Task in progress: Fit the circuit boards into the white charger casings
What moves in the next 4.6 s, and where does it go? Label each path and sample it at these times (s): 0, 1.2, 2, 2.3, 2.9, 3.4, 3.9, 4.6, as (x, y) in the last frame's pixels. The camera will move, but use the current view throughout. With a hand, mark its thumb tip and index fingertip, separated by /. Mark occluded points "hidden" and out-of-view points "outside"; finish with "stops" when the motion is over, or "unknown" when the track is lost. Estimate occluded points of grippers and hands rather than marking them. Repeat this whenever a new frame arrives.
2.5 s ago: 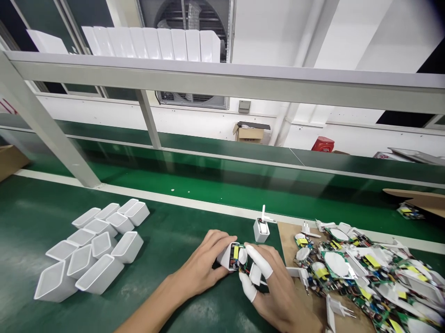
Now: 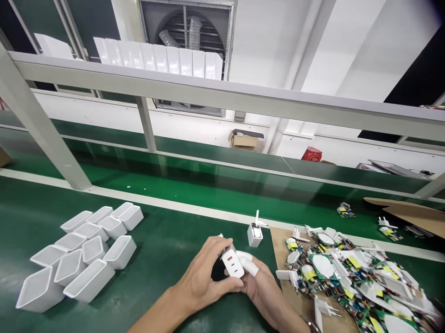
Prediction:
white charger casing: (233, 264) (234, 259) (242, 231) (247, 226) (247, 232) stops
circuit board with plug cap: hidden (234, 254) (244, 228) (249, 223) (248, 226) stops
white charger casing: (120, 252) (120, 252) (120, 252) (120, 252) (156, 242) (227, 256) (206, 251) (214, 251)
circuit board with plug cap: hidden hidden hidden hidden hidden (299, 271) (233, 280) (236, 267)
left hand: (238, 282)/(233, 241) (241, 280)/(231, 255) (257, 245)/(250, 212) (259, 249)/(251, 210) (159, 243)/(159, 247) (226, 275)/(225, 266) (209, 262)/(215, 241) (214, 270)/(218, 230)
right hand: (241, 258)/(231, 256) (241, 273)/(236, 254) (266, 254)/(264, 227) (265, 261)/(265, 236) (242, 282)/(231, 261) (296, 274)/(290, 266) (250, 271)/(237, 250) (248, 277)/(239, 257)

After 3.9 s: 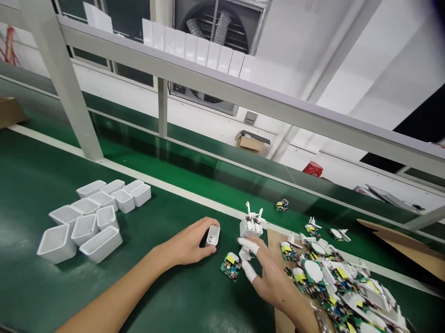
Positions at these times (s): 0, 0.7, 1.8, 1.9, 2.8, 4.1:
white charger casing: (212, 236) (217, 238) (226, 244) (225, 244) (227, 248) (239, 248)
circuit board with plug cap: (232, 266) (235, 258) (234, 251) (234, 250) (223, 245) hidden
left hand: (211, 247)/(219, 229) (213, 255)/(221, 221) (220, 255)/(235, 225) (220, 255)/(234, 225) (227, 265)/(229, 223) (235, 269)/(235, 223)
right hand: (248, 261)/(239, 241) (246, 266)/(240, 247) (246, 264)/(244, 238) (246, 264)/(245, 237) (237, 263)/(228, 245) (245, 247)/(235, 245)

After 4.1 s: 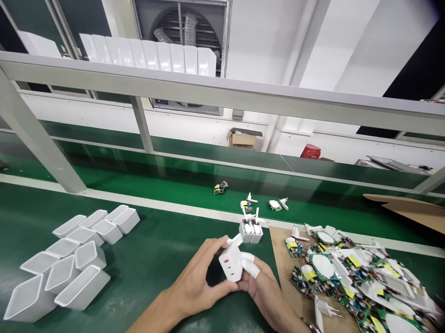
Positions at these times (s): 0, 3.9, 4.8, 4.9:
white charger casing: (232, 264) (238, 235) stops
circuit board with plug cap: (220, 188) (255, 173) (213, 328) (213, 328)
left hand: (233, 287)/(225, 235) (244, 175)/(236, 172) (141, 222)/(136, 215) (145, 218)/(140, 210)
right hand: (241, 259)/(232, 257) (227, 273)/(226, 271) (225, 309)/(218, 279) (228, 306)/(219, 278)

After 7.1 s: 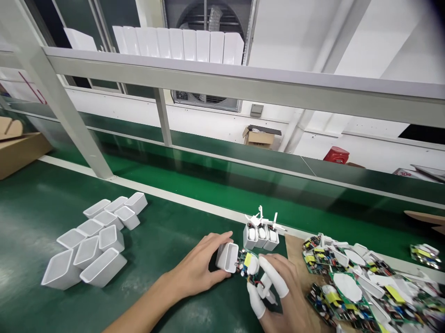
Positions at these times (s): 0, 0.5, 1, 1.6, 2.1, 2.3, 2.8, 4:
white charger casing: (227, 257) (232, 263) (233, 264) (234, 265) (245, 272) (240, 277) (238, 276) (251, 281)
circuit board with plug cap: (248, 265) (250, 266) (256, 268) (257, 268) (249, 280) (236, 282) (231, 277) hidden
left hand: (225, 271)/(233, 233) (229, 271)/(240, 238) (229, 272)/(241, 240) (230, 274)/(242, 242) (237, 286)/(248, 248) (233, 280)/(240, 240) (238, 282)/(235, 233) (244, 289)/(247, 250)
right hand: (262, 283)/(259, 261) (259, 285)/(254, 261) (261, 285)/(256, 258) (264, 287)/(257, 258) (251, 291)/(253, 260) (255, 283)/(245, 266) (249, 287)/(235, 277) (257, 272)/(242, 268)

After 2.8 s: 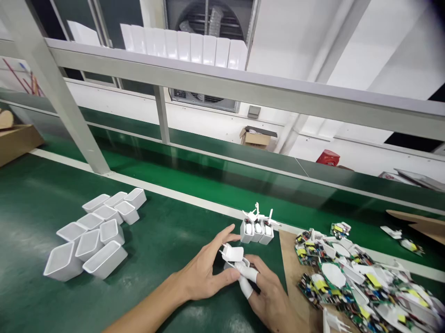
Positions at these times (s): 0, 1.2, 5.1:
white charger casing: (236, 265) (247, 268) (236, 218)
left hand: (236, 272)/(233, 228) (241, 278)/(245, 242) (371, 301)/(390, 295)
right hand: (246, 277)/(233, 268) (253, 262)/(239, 260) (226, 265)/(229, 254)

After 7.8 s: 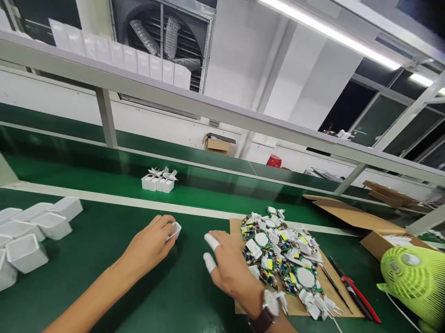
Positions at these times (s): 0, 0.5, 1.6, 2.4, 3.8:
white charger casing: (174, 231) (164, 233) (166, 232) (157, 232) (181, 225)
circuit board with plug cap: hidden (267, 240) (183, 273) (181, 295) (198, 244)
left hand: (176, 233)/(171, 241) (178, 244)/(179, 242) (173, 251)/(184, 242) (174, 240)/(175, 239) (182, 251)/(190, 222)
right hand: (212, 255)/(206, 236) (261, 237)/(261, 231) (259, 200)/(257, 193) (181, 306)/(159, 288) (207, 251)/(205, 230)

